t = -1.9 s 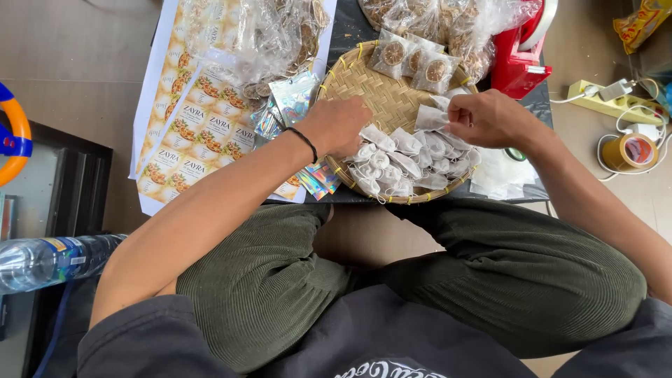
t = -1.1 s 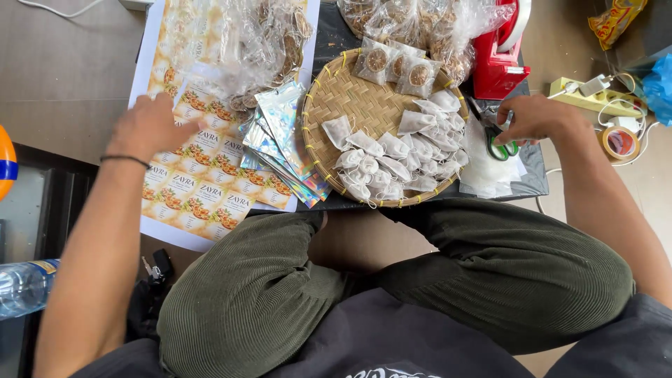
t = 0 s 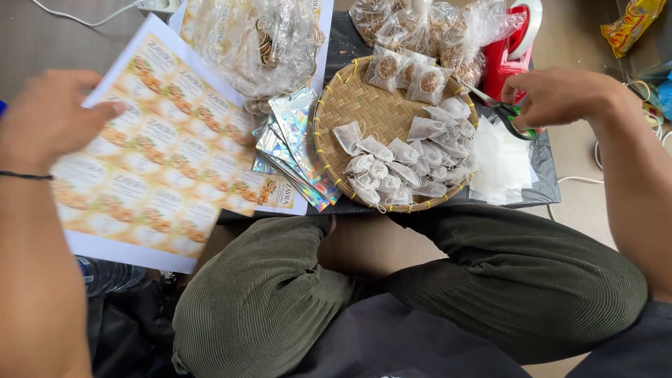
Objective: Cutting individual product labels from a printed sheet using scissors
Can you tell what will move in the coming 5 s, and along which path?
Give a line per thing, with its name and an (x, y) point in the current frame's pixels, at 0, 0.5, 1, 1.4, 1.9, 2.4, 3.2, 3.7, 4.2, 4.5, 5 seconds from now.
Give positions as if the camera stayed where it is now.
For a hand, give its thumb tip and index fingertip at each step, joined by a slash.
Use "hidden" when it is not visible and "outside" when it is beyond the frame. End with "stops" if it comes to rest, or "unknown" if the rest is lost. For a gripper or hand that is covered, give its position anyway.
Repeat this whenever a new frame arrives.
printed ZAYRA label sheet with a notched corner: (147, 152) (286, 117) (391, 91) (386, 103) (402, 86) (395, 94) (363, 105) (354, 95) (365, 61) (387, 42) (380, 29)
green and black scissors: (502, 109) (479, 73) (540, 19) (493, 37) (545, 16) (556, 12) (539, 20) (504, 41) (531, 17) outside (553, 5)
right hand: (524, 123)/(511, 109) (472, 93)/(457, 74) (515, 54)/(497, 33) (468, 70)/(474, 52) (494, 52)/(507, 24) (505, 45)/(514, 25) (486, 62)/(497, 40) (469, 91)/(471, 67) (482, 58)/(500, 30) (512, 29)/(529, 2) (488, 55)/(489, 18)

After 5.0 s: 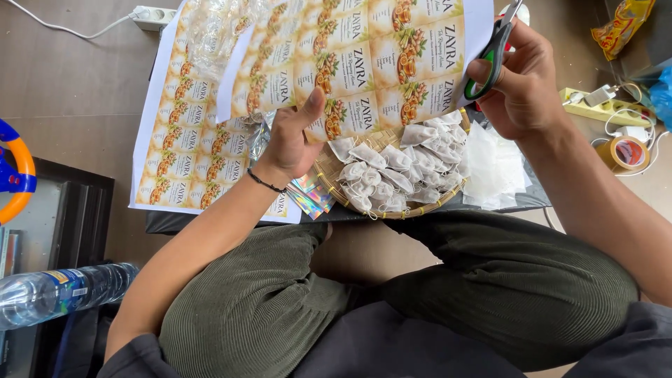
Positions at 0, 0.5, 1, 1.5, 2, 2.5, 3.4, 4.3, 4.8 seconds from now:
printed ZAYRA label sheet with a notched corner: (352, 50) (280, 47) (258, 53) (281, 58) (279, 62) (286, 63) stops
green and black scissors: (496, 44) (459, 94) (407, 153) (391, 153) (391, 150) (392, 148) (392, 148) (390, 144) (390, 141)
left hand: (321, 97)/(329, 102) (308, 75)/(302, 67) (296, 68)/(296, 63) (310, 77)/(309, 79) (317, 82)/(317, 84) (321, 83)/(326, 93) (323, 83)/(318, 96) (322, 82)/(321, 93) (321, 82)/(320, 84)
right hand: (468, 69)/(468, 33) (452, 108)/(439, 86) (412, 181)/(399, 174) (398, 181)/(381, 161) (389, 176)/(378, 155) (388, 173)/(379, 154) (388, 173)/(380, 154) (386, 173)/(383, 155) (390, 167)/(383, 152)

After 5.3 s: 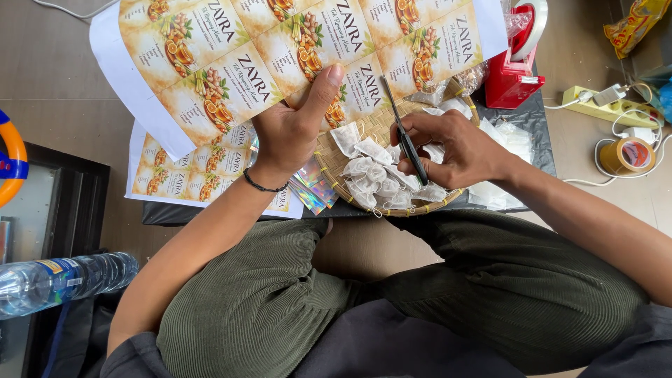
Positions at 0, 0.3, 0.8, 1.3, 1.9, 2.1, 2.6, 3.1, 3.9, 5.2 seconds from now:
printed ZAYRA label sheet with a notched corner: (298, 50) (306, 53) (307, 53) (309, 53) (309, 53) (310, 54) (315, 53) (318, 54) (324, 57) (327, 57)
left hand: (336, 71)/(334, 66) (342, 78)/(344, 77) (343, 77)/(344, 78) (342, 77)/(344, 77) (345, 82)/(348, 83) (345, 84)/(348, 84) (347, 86)/(347, 96) (347, 85)/(350, 92) (351, 90)/(344, 113) (354, 92)/(353, 87)

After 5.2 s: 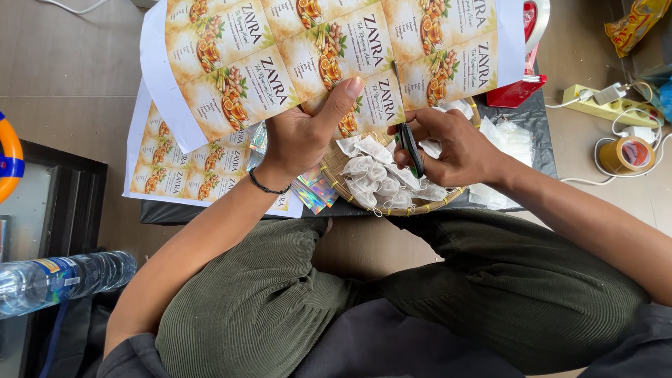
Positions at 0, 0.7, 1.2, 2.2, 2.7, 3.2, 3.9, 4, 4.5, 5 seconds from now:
printed ZAYRA label sheet with a notched corner: (330, 55) (294, 46) (341, 55) (397, 47) (375, 51) (361, 52) (328, 50) (323, 51) (315, 49) (299, 48)
green and black scissors: (406, 131) (425, 132) (459, 107) (559, 34) (541, 40) (514, 55) (450, 160) (450, 163) (449, 165) (458, 161)
left hand: (357, 90)/(356, 86) (325, 72)/(325, 65) (337, 90)/(328, 109) (278, 124)/(313, 33) (344, 110)/(349, 94) (331, 96)/(336, 90) (299, 71)/(269, 23) (297, 71)/(269, 25) (297, 68)/(274, 32) (283, 62)/(259, 31)
right hand: (399, 157)/(403, 141) (430, 164)/(409, 147) (527, 36)/(510, 54) (509, 43)/outside (483, 57)/(499, 20) (459, 85)/(473, 29) (466, 189)/(433, 176) (470, 191)/(441, 182) (468, 187)/(443, 186) (477, 179)/(452, 180)

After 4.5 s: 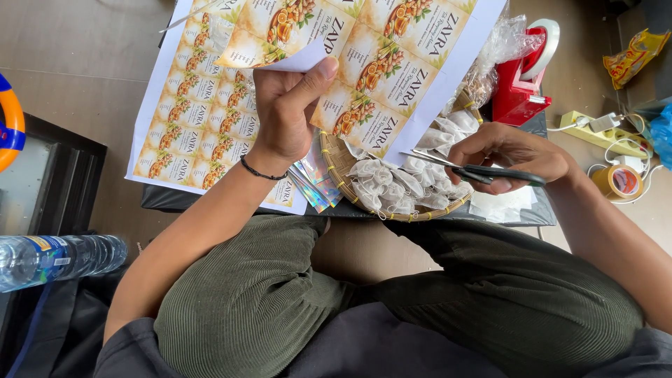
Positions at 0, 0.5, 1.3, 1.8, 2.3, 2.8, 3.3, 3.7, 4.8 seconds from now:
printed ZAYRA label sheet with a notched corner: (352, 47) (337, 44) (362, 51) stops
green and black scissors: (468, 170) (477, 167) (471, 158) (469, 158) (467, 156) (465, 154) (461, 153) (459, 150) (455, 151)
left hand: (332, 63)/(314, 26) (320, 57)/(301, 24) (338, 68)/(319, 25) (338, 68)/(323, 34) (338, 69)/(324, 33) (337, 67)/(328, 53) (338, 65)/(327, 79) (336, 65)/(331, 58) (343, 68)/(335, 85)
right hand: (488, 192)/(459, 191) (497, 185)/(468, 186) (482, 181)/(454, 173) (479, 180)/(453, 172) (478, 180)/(450, 169) (477, 178)/(451, 167) (473, 177)/(449, 166) (473, 175)/(449, 162) (469, 177)/(445, 159)

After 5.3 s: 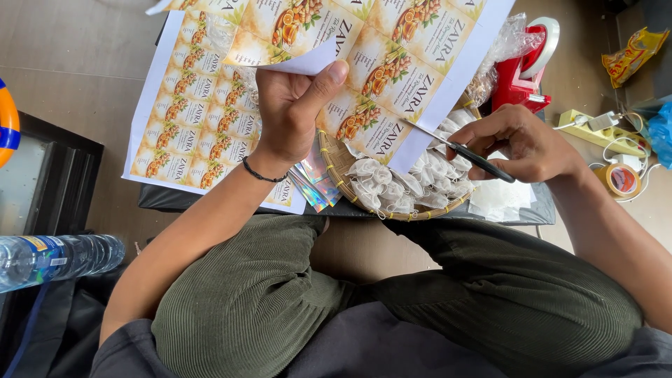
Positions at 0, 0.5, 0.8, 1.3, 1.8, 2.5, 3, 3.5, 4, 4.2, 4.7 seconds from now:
printed ZAYRA label sheet with a notched corner: (360, 49) (362, 50) (362, 50) (362, 51) (368, 53) (367, 53) (369, 55) (371, 55) (372, 56) (374, 57) (380, 60)
left hand: (343, 66)/(336, 54) (347, 67)/(338, 82) (347, 68)/(338, 88) (347, 69)/(342, 59) (352, 75)/(334, 25) (352, 73)/(344, 35) (353, 76)/(338, 28) (354, 77)/(338, 30) (355, 76)/(336, 25) (356, 78)/(335, 26) (360, 83)/(346, 38)
right hand: (475, 172)/(446, 151) (467, 177)/(443, 159) (467, 177)/(442, 159) (469, 175)/(444, 156) (466, 175)/(441, 160) (466, 175)/(441, 158) (460, 176)/(437, 160) (463, 176)/(440, 159) (465, 179)/(441, 164) stops

